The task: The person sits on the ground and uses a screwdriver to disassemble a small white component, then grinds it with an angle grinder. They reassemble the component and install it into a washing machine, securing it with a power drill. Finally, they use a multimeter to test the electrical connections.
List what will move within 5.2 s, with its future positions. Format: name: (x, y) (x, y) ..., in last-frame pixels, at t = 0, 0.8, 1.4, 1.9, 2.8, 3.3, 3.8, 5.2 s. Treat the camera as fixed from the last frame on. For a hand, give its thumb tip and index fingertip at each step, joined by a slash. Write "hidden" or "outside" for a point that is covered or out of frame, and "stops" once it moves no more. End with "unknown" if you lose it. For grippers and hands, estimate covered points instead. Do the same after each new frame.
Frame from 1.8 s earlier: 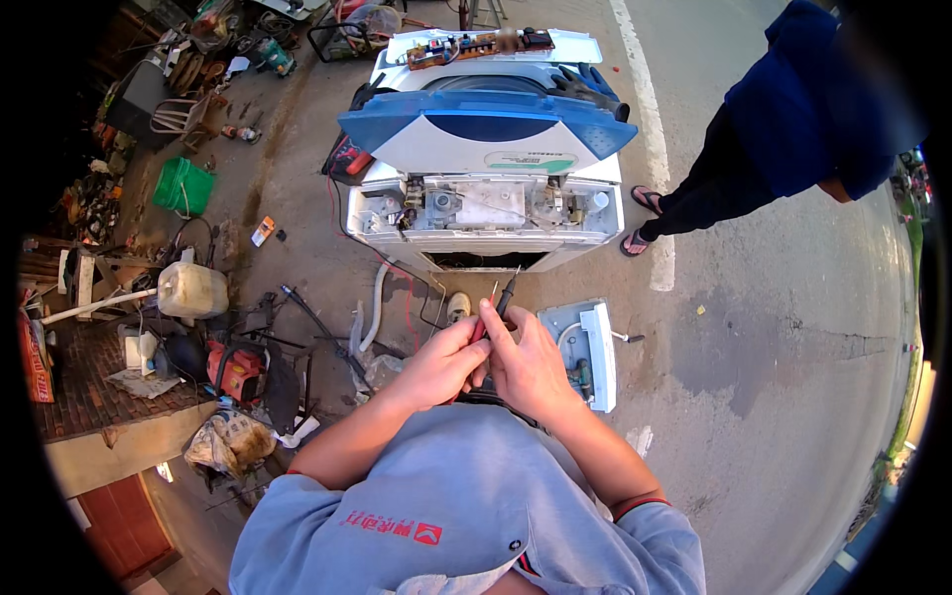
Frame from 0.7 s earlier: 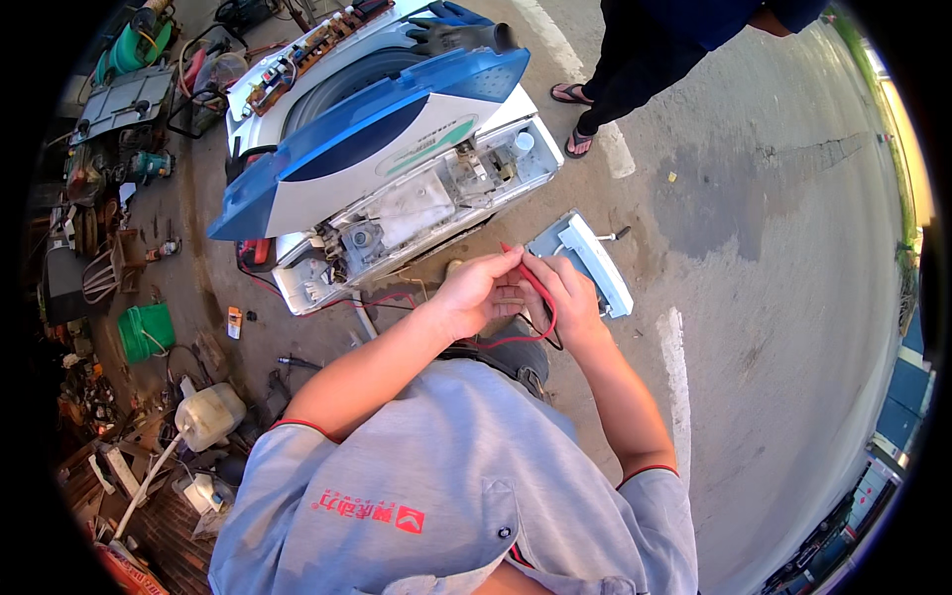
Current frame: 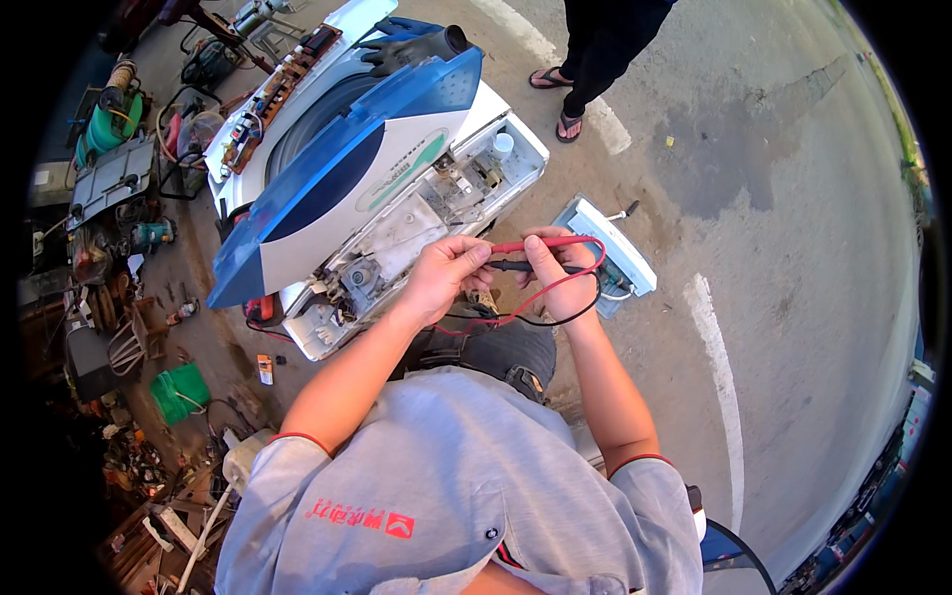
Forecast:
red multimeter probe: (528, 244) (524, 196) (520, 196) (521, 198) (522, 198) (542, 200) (547, 197) (540, 203)
black multimeter probe: (521, 266) (520, 206) (514, 205) (515, 205) (516, 203) (538, 201) (544, 199) (538, 207)
left hand: (477, 242)/(485, 246) (458, 177)/(459, 178) (459, 177)/(462, 173) (461, 176)/(460, 172) (462, 175)/(464, 171) (476, 173)/(481, 178) (481, 173)/(484, 174) (470, 176)/(470, 171)
right hand: (543, 232)/(533, 231) (538, 196)/(532, 188) (532, 195)/(527, 191) (532, 197)/(528, 194) (535, 195)/(530, 192) (554, 191)/(547, 188) (563, 191)/(554, 189) (552, 200)/(546, 196)

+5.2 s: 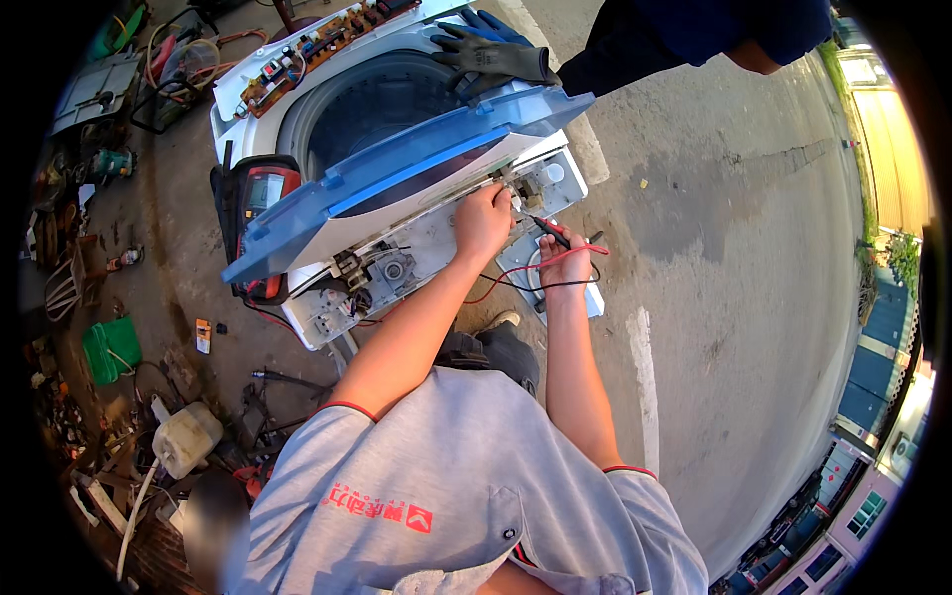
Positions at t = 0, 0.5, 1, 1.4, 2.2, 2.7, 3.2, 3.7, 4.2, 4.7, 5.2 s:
red multimeter probe: (556, 229) (555, 228) (555, 228) (552, 223) (557, 224) (554, 247) (540, 283) (554, 260) (538, 240) stops
black multimeter probe: (553, 232) (550, 231) (552, 231) (550, 226) (554, 229) (544, 265) (473, 254) (454, 219) (451, 197) (450, 202) (479, 210)
left hand: (510, 192)/(505, 185) (507, 192)/(505, 186) (507, 191)/(507, 189) (507, 191)/(505, 184) (504, 191)/(499, 181) (525, 249)/(530, 233) (491, 239)/(490, 228) (478, 216)/(473, 204) (488, 202)/(481, 202) (489, 206)/(484, 208) (508, 211)/(499, 209)
right hand: (568, 230)/(562, 224) (564, 227)/(556, 224) (565, 227)/(557, 222) (566, 223)/(560, 220) (572, 225)/(566, 219) (543, 246)/(553, 235) (518, 283)/(545, 274) (545, 253)/(548, 248) (535, 226)/(525, 223) (532, 226)/(522, 225) (546, 230)/(538, 227)

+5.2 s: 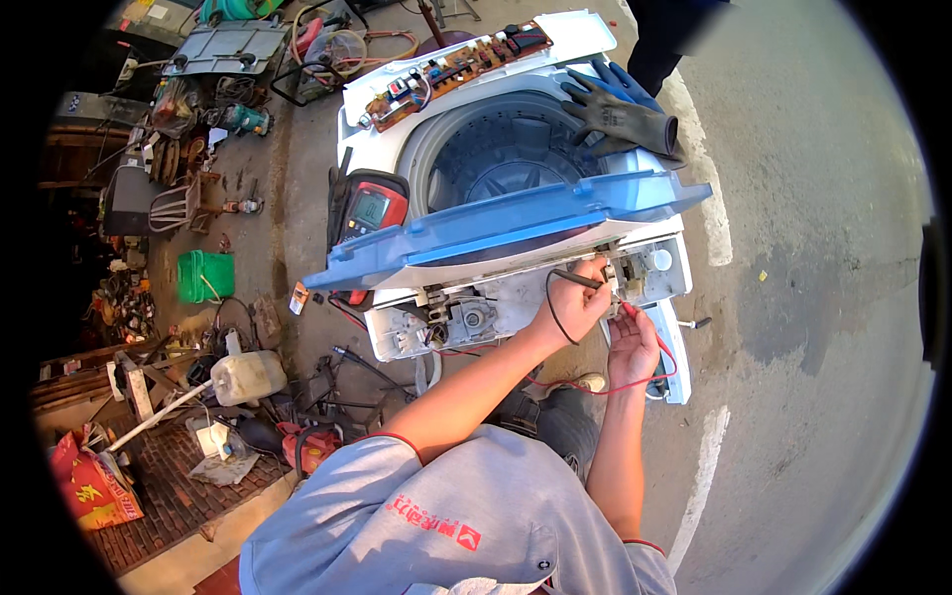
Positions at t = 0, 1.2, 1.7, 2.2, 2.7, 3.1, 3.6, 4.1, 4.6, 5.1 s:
black multimeter probe: (580, 280) (595, 283) (598, 275) (585, 272) (585, 276) (584, 268) (585, 270) (585, 272) (586, 267) (606, 275)
left hand: (608, 288)/(600, 283) (617, 294)/(613, 267) (623, 286)/(616, 280) (612, 284)/(608, 261) (611, 288)/(608, 264) (609, 282)/(605, 262) (610, 284)/(607, 265) (611, 286)/(607, 265) (611, 282)/(610, 269) (622, 290)/(620, 285)
right hand: (644, 315)/(636, 309) (646, 310)/(634, 302) (646, 301)/(632, 289) (645, 303)/(632, 297) (642, 305)/(630, 299) (642, 305)/(631, 300) (642, 306)/(630, 301) (641, 305)/(630, 300) (642, 306)/(630, 300) (657, 311)/(646, 304)

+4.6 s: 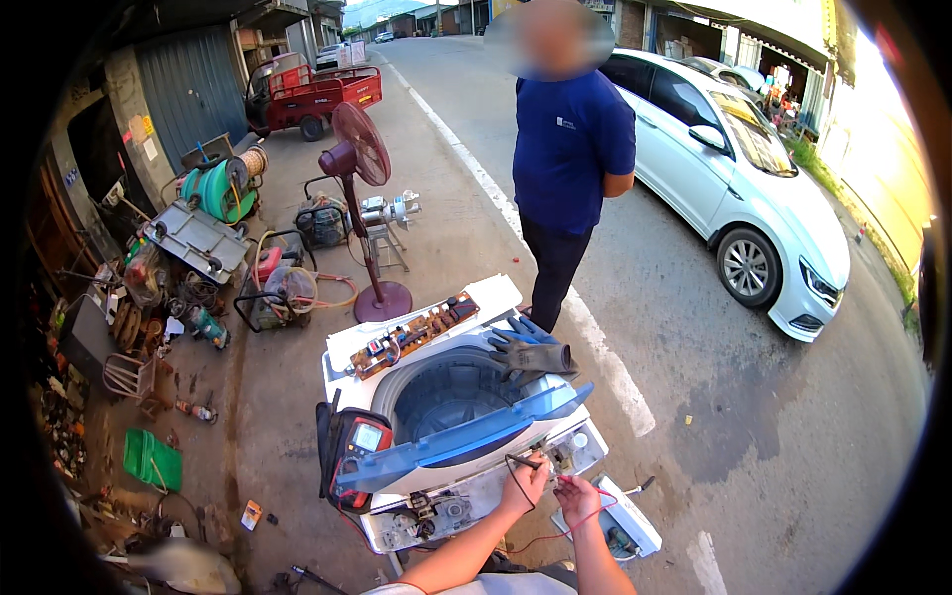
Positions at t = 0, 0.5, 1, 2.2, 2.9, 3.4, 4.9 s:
red multimeter probe: (571, 482) (586, 481) (583, 485) (568, 490) (568, 488) (571, 488) (593, 483)
black multimeter probe: (525, 463) (541, 463) (526, 466) (500, 458) (499, 459) (500, 457) (540, 466)
left hand: (547, 466)/(544, 460) (556, 468)/(554, 466) (550, 467)/(550, 468) (526, 459)/(524, 459) (528, 460)/(528, 460) (530, 461)/(529, 460) (553, 468)/(555, 467)
right hand: (577, 478)/(566, 478) (590, 476)/(579, 476) (589, 480)/(581, 474) (551, 477)/(552, 478) (552, 476)/(552, 478) (555, 476)/(555, 478) (584, 476)/(584, 478)

